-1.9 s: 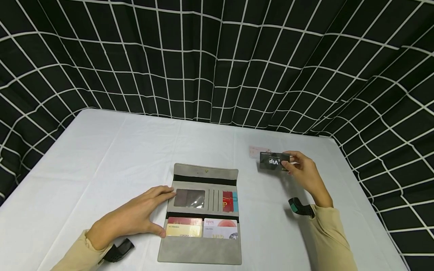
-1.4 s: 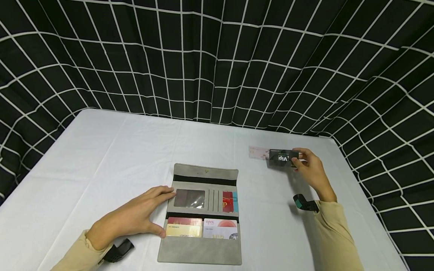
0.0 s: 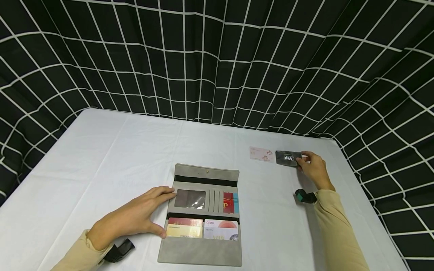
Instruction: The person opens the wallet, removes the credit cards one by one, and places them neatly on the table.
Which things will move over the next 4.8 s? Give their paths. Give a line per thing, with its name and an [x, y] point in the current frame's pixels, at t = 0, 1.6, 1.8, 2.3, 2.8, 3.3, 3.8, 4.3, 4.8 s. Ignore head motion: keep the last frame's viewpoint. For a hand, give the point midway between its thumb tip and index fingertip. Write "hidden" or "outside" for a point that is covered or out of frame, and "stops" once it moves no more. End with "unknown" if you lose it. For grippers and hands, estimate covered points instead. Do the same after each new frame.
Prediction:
right hand: [304, 155] [291, 162] [286, 164] [277, 168] [269, 171] [258, 176] [246, 187] [235, 198] [231, 204]

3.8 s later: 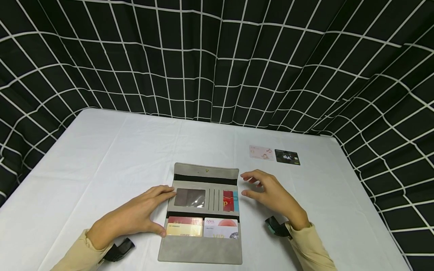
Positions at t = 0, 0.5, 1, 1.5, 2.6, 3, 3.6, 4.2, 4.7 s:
right hand: [245, 185] [235, 196] [230, 202] [230, 205] [230, 202] [231, 202] [239, 202] [236, 203] [242, 203]

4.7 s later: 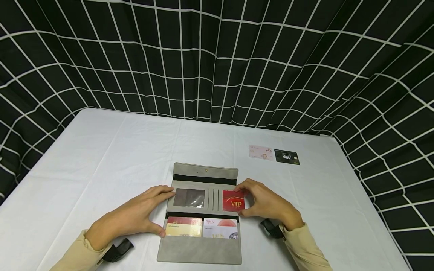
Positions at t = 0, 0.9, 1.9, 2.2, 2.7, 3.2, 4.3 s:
red VIP card: [233, 201] [236, 202] [245, 194] [251, 189] [264, 184] [269, 180] [291, 168]
right hand: [242, 203] [244, 201] [256, 196] [261, 188] [273, 182] [280, 179] [302, 165]

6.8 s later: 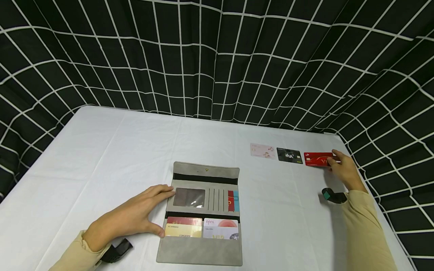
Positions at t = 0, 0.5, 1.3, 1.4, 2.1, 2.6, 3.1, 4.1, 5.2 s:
right hand: [335, 153] [334, 156] [329, 157] [328, 158] [317, 161] [312, 163] [300, 167] [278, 174] [249, 188]

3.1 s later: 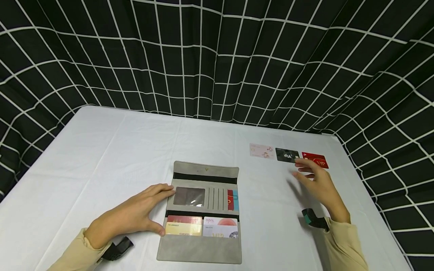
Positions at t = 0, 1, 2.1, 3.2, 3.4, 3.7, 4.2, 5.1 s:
right hand: [299, 166] [277, 173] [248, 187] [235, 204] stops

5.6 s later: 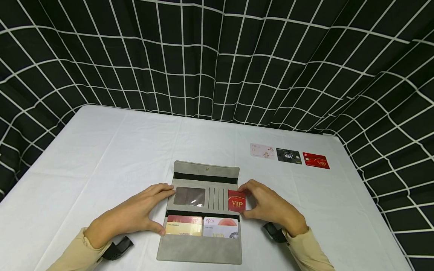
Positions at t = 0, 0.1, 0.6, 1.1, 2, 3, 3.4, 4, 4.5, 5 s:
red VIP card: [237, 201] [237, 201] [237, 202] [239, 203] [247, 196] [261, 173] [265, 170] stops
right hand: [245, 203] [244, 202] [243, 200] [247, 202] [258, 195] [274, 172] [279, 167] stops

